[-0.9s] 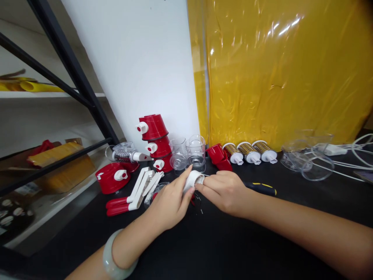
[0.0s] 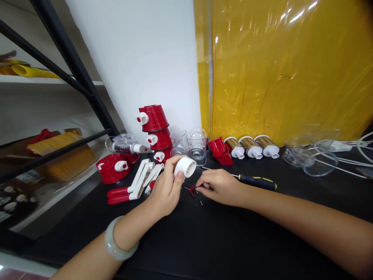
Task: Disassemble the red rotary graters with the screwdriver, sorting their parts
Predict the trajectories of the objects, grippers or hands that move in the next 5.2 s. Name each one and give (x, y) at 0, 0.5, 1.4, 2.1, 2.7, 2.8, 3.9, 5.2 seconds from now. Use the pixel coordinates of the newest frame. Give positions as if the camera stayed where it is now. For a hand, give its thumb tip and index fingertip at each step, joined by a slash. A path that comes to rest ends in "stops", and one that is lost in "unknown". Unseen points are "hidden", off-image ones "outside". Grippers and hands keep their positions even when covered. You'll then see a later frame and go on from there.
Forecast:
white crank handle with red grip: (182, 169) (189, 185) (186, 189) (124, 145) (127, 176) (126, 175) (166, 165) (173, 165)
white plastic handle cover strip: hidden hidden (200, 185) (175, 179) (152, 172) (154, 177) stops
left hand: (181, 172)/(183, 157) (196, 198)/(194, 171) (186, 195)/(193, 180) (103, 131)/(118, 127) (143, 182)/(141, 167) (142, 180)/(139, 167) (183, 161)/(178, 156) (171, 176)/(172, 148)
right hand: (198, 189)/(199, 189) (197, 179)/(202, 195) (202, 183)/(205, 198) (177, 175)/(185, 181) (159, 162)/(159, 169) (166, 163)/(164, 168) (209, 223)/(208, 202) (180, 172)/(179, 172)

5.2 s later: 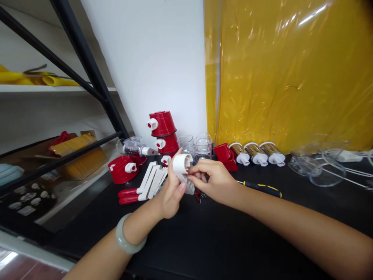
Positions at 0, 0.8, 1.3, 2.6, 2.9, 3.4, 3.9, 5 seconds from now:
white crank handle with red grip: (182, 171) (183, 178) (183, 195) (182, 203) (182, 200) (184, 195) (182, 187) (181, 188)
left hand: (182, 181)/(182, 154) (188, 181)/(172, 151) (190, 195)/(185, 158) (193, 198)/(189, 167) (193, 198)/(187, 166) (191, 196)/(191, 164) (192, 177)/(191, 171) (188, 166)/(194, 168)
right hand: (189, 177)/(188, 177) (193, 177)/(191, 177) (191, 186)/(191, 184) (193, 192)/(195, 192) (192, 191)/(192, 188) (193, 191)/(193, 188) (205, 192)/(207, 191) (196, 185)/(193, 177)

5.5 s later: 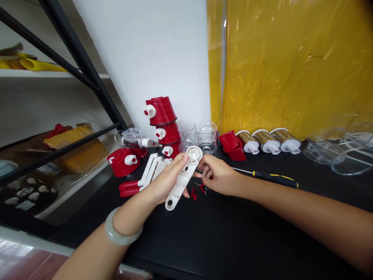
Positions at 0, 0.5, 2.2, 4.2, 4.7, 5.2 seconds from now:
white crank handle with red grip: (183, 179) (145, 148) (144, 166) (138, 171) stops
left hand: (190, 155)/(196, 157) (153, 150)/(148, 151) (151, 159)/(147, 155) unknown
right hand: (202, 178)/(199, 171) (198, 199)/(195, 196) (198, 197)/(199, 196) (196, 194)/(189, 185) (197, 188)/(190, 180) (202, 177)/(200, 170)

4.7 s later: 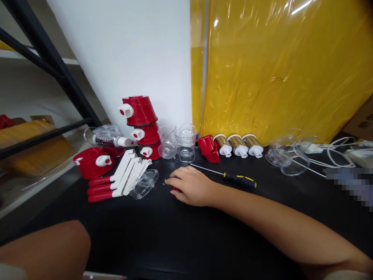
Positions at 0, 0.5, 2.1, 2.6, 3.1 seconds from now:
clear plastic grater housing: (288, 156) (288, 156) (288, 156) (225, 145) (203, 169)
right hand: (173, 192)/(167, 184) (179, 181)/(178, 173) (312, 110)/(324, 113) (235, 110)/(209, 127) (204, 137)/(206, 145)

